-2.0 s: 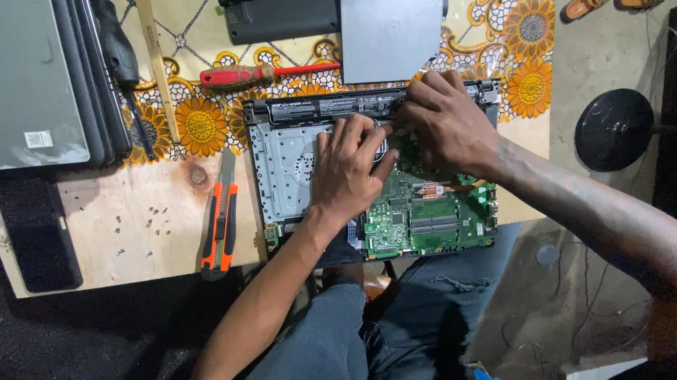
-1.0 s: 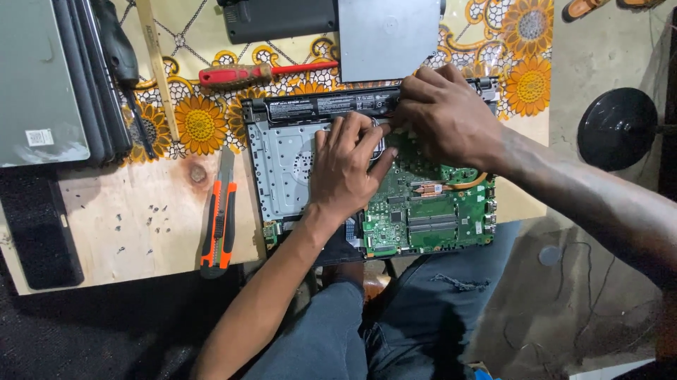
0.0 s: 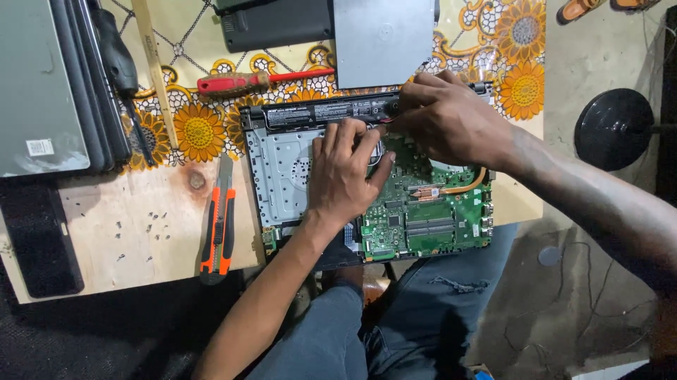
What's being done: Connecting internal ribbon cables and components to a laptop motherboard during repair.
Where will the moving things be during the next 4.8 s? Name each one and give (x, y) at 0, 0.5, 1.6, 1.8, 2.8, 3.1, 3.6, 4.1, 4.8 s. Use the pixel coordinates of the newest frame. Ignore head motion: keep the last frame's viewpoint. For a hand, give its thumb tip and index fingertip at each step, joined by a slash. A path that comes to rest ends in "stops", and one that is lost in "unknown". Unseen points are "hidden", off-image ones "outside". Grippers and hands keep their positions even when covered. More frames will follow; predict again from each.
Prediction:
left hand: (393, 154)/(377, 135) (399, 161)/(377, 143) (400, 152)/(384, 140) (401, 152)/(385, 139) (401, 152)/(384, 133) (399, 152)/(382, 134) (390, 160)/(380, 129) (392, 153)/(380, 133) (394, 153)/(389, 145)
right hand: (404, 132)/(391, 131) (400, 124)/(404, 131) (406, 118)/(398, 133) (404, 115)/(397, 132) (404, 124)/(405, 133) (418, 126)/(416, 132) (404, 144)/(407, 141) (428, 130)/(429, 136) (409, 142)/(406, 139)

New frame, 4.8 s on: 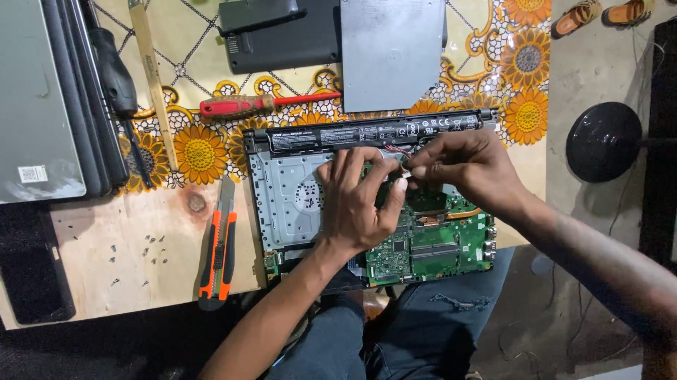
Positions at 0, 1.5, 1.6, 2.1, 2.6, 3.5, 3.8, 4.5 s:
left hand: (402, 183)/(396, 172) (397, 183)/(386, 167) stops
right hand: (416, 170)/(412, 166) (418, 168)/(397, 170) (422, 147)/(399, 150) (405, 149)/(409, 162) (410, 147)/(402, 159) (403, 148)/(402, 154) (403, 147)/(405, 151) (399, 149)/(400, 155)

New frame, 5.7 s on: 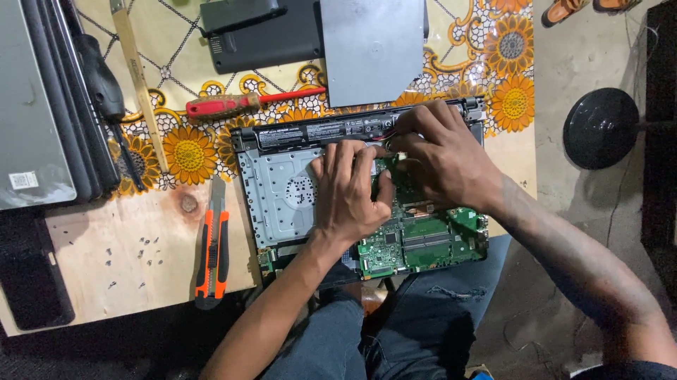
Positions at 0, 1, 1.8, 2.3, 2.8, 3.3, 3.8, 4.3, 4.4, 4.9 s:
thin white antenna wire: hidden hidden hidden (356, 179) (356, 179) (351, 182) (367, 173) (374, 177) stops
left hand: (381, 177)/(380, 158) (381, 176)/(382, 158) (375, 183)/(380, 157) (375, 180)/(373, 154) (342, 203)/(355, 152) (317, 190)/(341, 149) (336, 191)/(356, 157) (352, 180)/(362, 164) (354, 180)/(362, 164) (362, 184)/(366, 169)
right hand: (397, 162)/(396, 155) (483, 174)/(496, 154) (475, 177)/(494, 154) (472, 176)/(491, 155) (470, 175)/(492, 156) (372, 187)/(373, 186) (390, 176)/(383, 179) (391, 181)/(389, 178) (389, 179)/(387, 176) (388, 174)/(389, 171)

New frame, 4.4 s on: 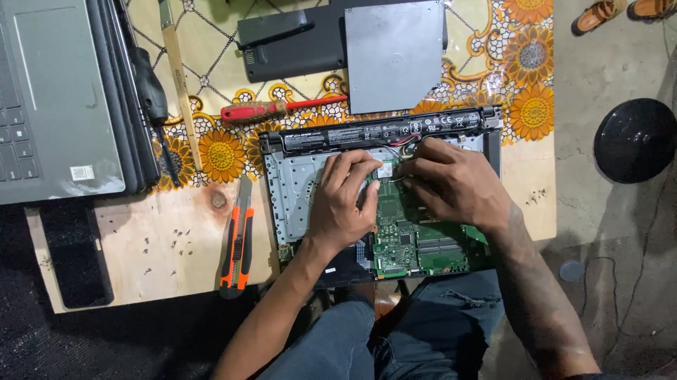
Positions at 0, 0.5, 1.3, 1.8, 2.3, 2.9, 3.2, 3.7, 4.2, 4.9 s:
left hand: (373, 182)/(381, 167) (380, 187)/(385, 172) (388, 183)/(386, 175) (391, 180)/(384, 177) (380, 173)/(386, 169) (382, 171)/(389, 166) (379, 172)/(390, 167) (379, 169)/(389, 165) stops

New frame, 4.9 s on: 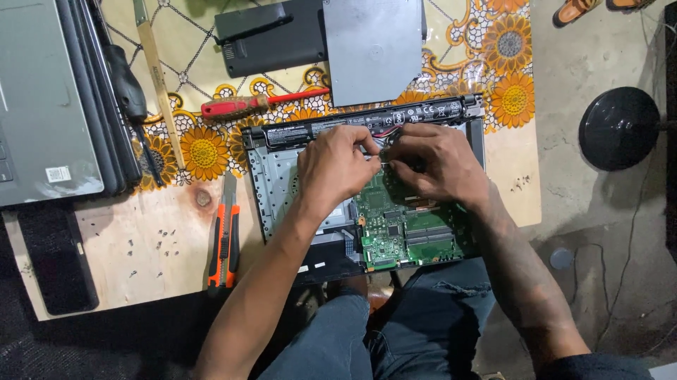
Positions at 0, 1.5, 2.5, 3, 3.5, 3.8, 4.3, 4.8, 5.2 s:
right hand: (390, 165)/(393, 165) (396, 164)/(397, 170) (406, 162)/(405, 162) (394, 162)/(392, 166) (391, 163)/(390, 164) (389, 164)/(387, 165) (386, 166)/(386, 163) stops

